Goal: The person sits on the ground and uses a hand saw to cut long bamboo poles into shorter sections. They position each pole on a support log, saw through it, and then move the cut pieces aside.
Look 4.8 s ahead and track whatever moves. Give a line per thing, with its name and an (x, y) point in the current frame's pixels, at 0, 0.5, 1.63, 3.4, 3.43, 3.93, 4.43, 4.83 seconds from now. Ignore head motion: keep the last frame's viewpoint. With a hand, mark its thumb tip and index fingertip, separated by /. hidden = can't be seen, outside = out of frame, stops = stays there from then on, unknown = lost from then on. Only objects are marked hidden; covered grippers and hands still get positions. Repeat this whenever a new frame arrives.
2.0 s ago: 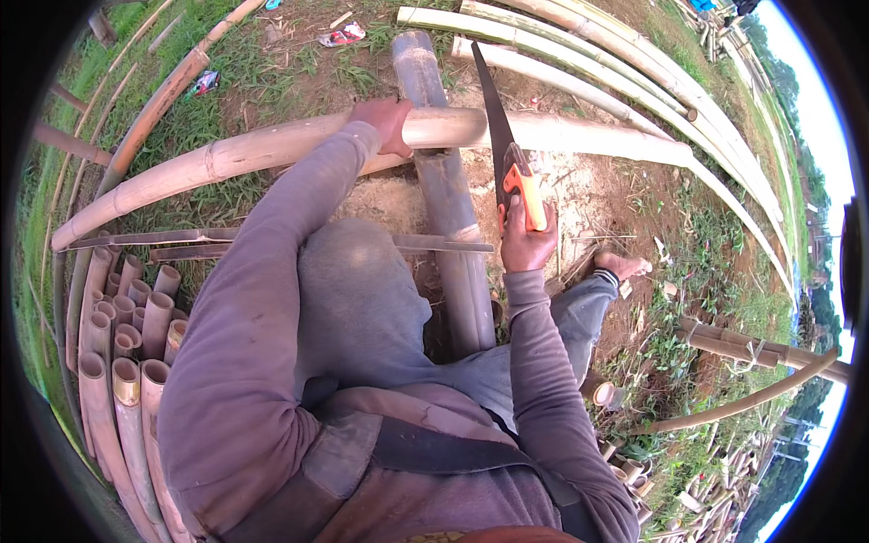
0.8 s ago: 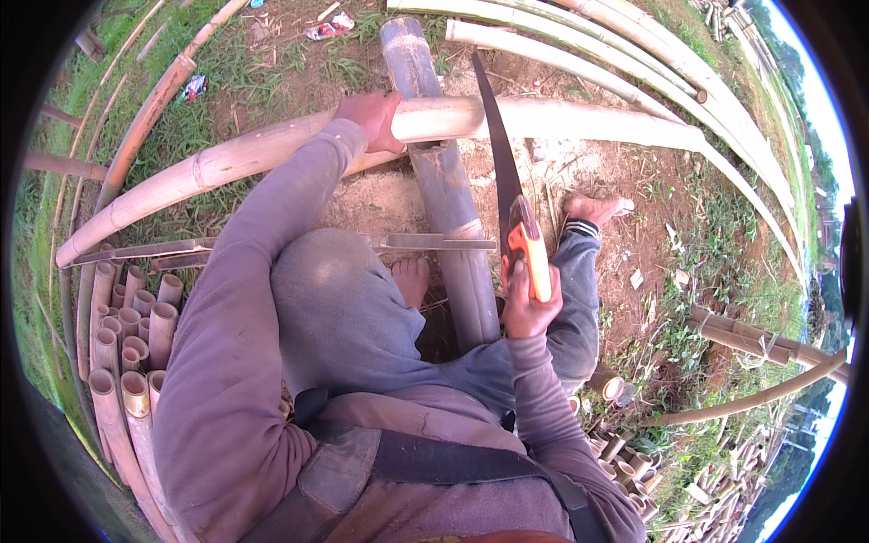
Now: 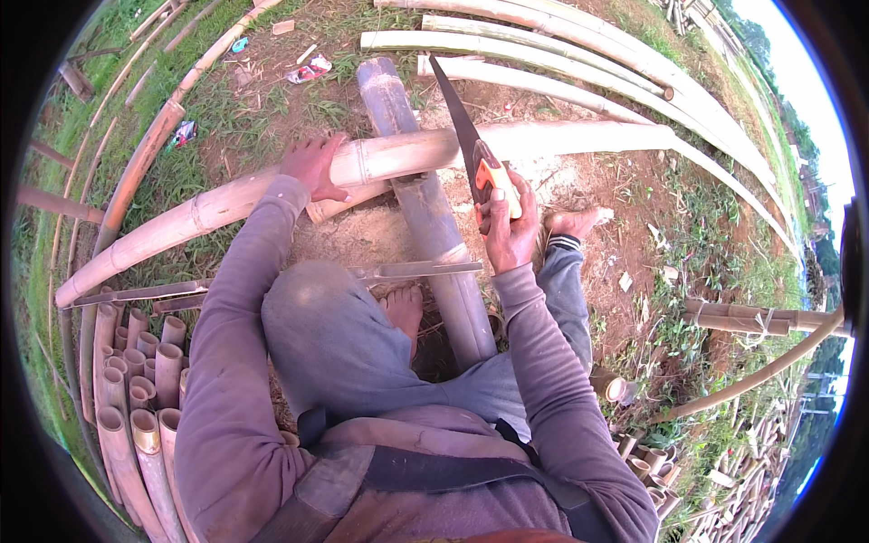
hand saw with orange handle: (474, 147) (500, 261) (485, 214) (503, 266) (496, 250) (500, 256) (502, 263) (481, 191)
left hand: (347, 189)/(343, 131) (336, 195)/(330, 146) stops
right hand: (494, 191)/(502, 177) (519, 333)/(533, 308) (509, 282)/(519, 262) (529, 342)/(534, 316) (524, 316)/(529, 293) (520, 318)/(526, 296) (525, 323)/(534, 301) (508, 251)/(516, 233)

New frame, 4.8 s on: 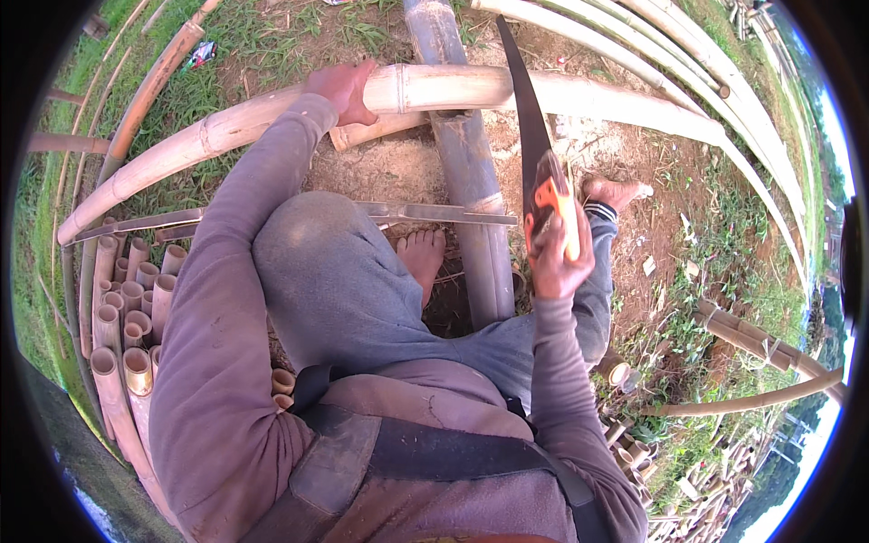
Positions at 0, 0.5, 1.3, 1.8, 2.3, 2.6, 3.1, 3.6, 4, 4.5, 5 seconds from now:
hand saw with orange handle: (535, 143) (531, 110) (538, 203) (542, 216) (536, 216) (531, 89) (535, 94) (530, 97) (540, 219) (538, 219) (532, 90)
right hand: (554, 213)/(563, 195) (552, 166)/(563, 153) (555, 269)/(566, 248) (555, 291)/(567, 267) (547, 288)/(565, 265) (548, 129)/(555, 122) (554, 146)/(566, 133) (552, 165)/(562, 152) (549, 281)/(569, 257) (548, 290)/(565, 266) (549, 131)/(558, 129)

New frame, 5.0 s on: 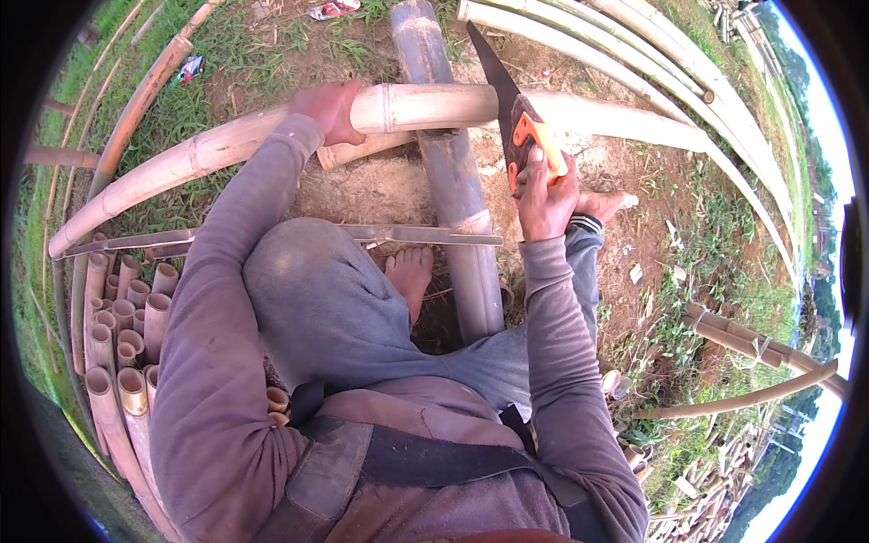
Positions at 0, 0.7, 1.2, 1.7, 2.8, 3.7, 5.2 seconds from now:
hand saw with orange handle: (512, 109) (504, 96) (509, 98) (511, 99) (504, 94) (519, 186) (507, 155)
right hand: (529, 149)/(538, 146) (533, 133)/(536, 136) (528, 122)/(532, 130) (530, 120)/(533, 131) (521, 136)/(525, 141) (540, 262)/(543, 261) (531, 218)/(534, 213)

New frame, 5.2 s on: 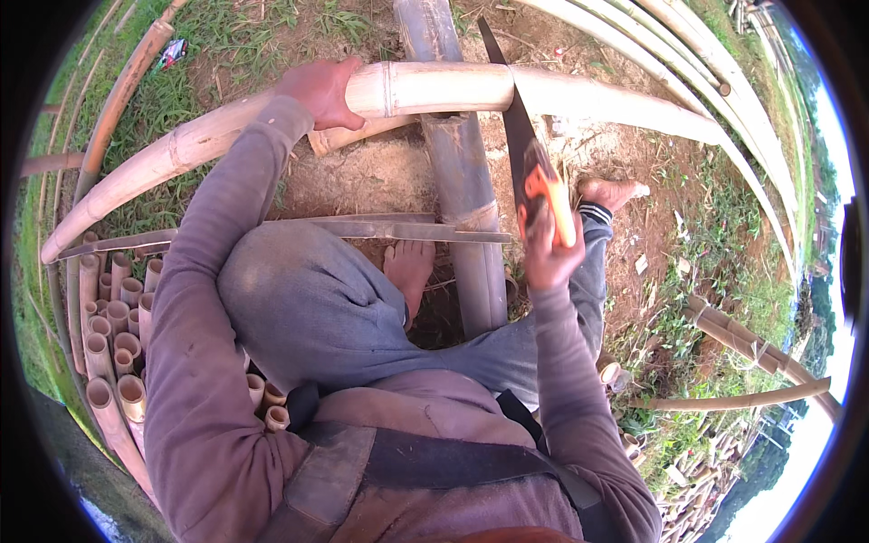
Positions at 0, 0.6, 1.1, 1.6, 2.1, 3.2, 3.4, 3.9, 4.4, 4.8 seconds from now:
hand saw with orange handle: (523, 143) (525, 100) (530, 138) (532, 183) (535, 214) (509, 206) (498, 87) (564, 193) (552, 194) (552, 194)
long thick bamboo pole: (403, 88) (410, 86) (410, 87) (401, 88) (402, 87) (391, 85) (383, 81) (275, 106) (213, 129) (203, 145)
left hand: (355, 121)/(356, 62) (357, 119)/(358, 63) (357, 124)/(357, 65) (355, 124)/(351, 71) (353, 123)/(352, 65) (347, 122)/(346, 68) (349, 120)/(347, 68) (347, 115)/(343, 62) (176, 131)/(185, 144) (190, 124)/(205, 121)
right hand: (546, 213)/(549, 207) (538, 157)/(541, 161) (556, 193)/(555, 189) (557, 247)/(557, 241) (557, 282)/(560, 269) (525, 262)/(533, 257) (505, 139)/(513, 144) (520, 249)/(551, 236) (528, 115)/(546, 108) (564, 81)/(572, 79)

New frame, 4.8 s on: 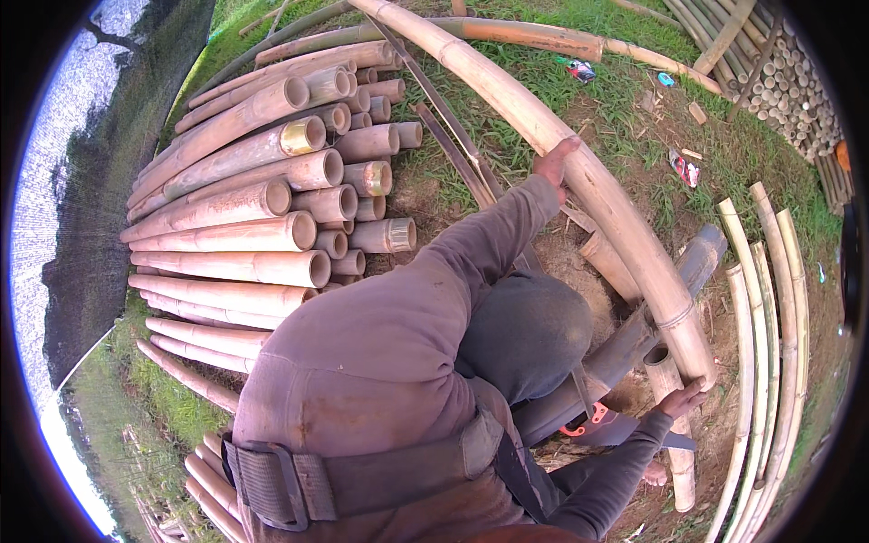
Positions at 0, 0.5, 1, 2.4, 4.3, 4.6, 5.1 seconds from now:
hand saw with orange handle: (618, 430) (618, 430) (618, 430) (619, 451) (630, 406) stops
long thick bamboo pole: (577, 166) (477, 112) (264, 138) (250, 160) stops
short thick bamboo section: (679, 441) (679, 441) hidden (669, 457) (639, 280) (632, 279) (639, 269)
short flat bamboo strip: (455, 156) (455, 156) (455, 156) (455, 156) (455, 156) (509, 253) (528, 238)
left hand: (573, 138)/(569, 143) (469, 111)/(469, 108) (188, 149)/(194, 168) (631, 366)/(664, 361) (530, 162)/(522, 139) (486, 229)/(500, 214) (517, 231)/(531, 234)
right hand: (706, 378)/(707, 383) (740, 333)/(749, 331) (401, 110)/(442, 62) (574, 430)/(572, 430) (701, 413)/(697, 424) (693, 412)/(699, 430) (581, 340)/(607, 324)

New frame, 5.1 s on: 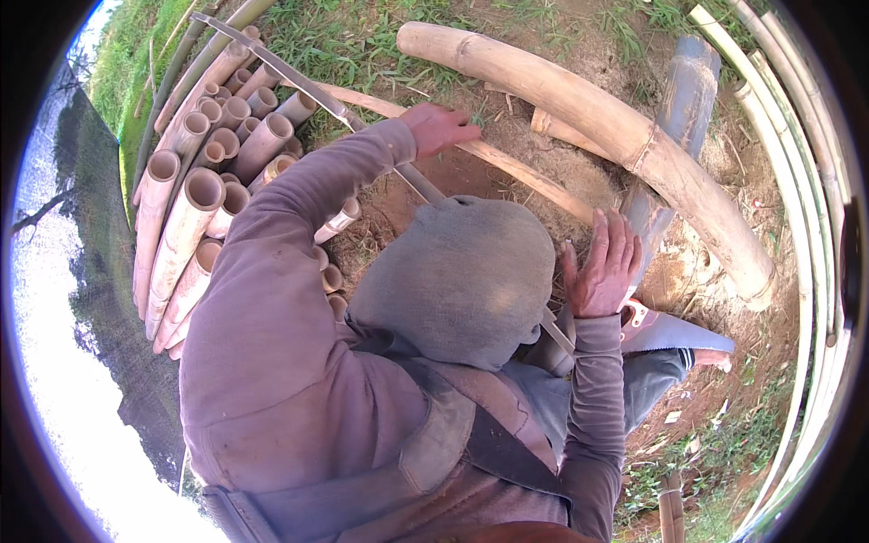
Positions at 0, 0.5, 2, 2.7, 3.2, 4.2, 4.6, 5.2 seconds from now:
hand saw with orange handle: (665, 333) (665, 333) (674, 347) (665, 343) (692, 360) (668, 418) stops
short thick bamboo section: (618, 133) (618, 133) (658, 177) (616, 132) (642, 160) (635, 136) (798, 184) (750, 147)
short flat bamboo strip: (468, 143) (555, 139) (625, 116) (600, 96) (616, 100) outside outside outside
left hand: (452, 142)/(470, 137) (584, 182)/(612, 170) (635, 161)/(658, 143) (639, 166)/(660, 148) (637, 141)/(655, 113) unknown
right hand: (577, 244)/(601, 215) (679, 283)/(705, 255) (603, 330)/(618, 326) (607, 297)/(615, 300) (642, 296)/(646, 299) (626, 162)/(654, 109) (772, 189)/(810, 188) (823, 208)/(805, 178)

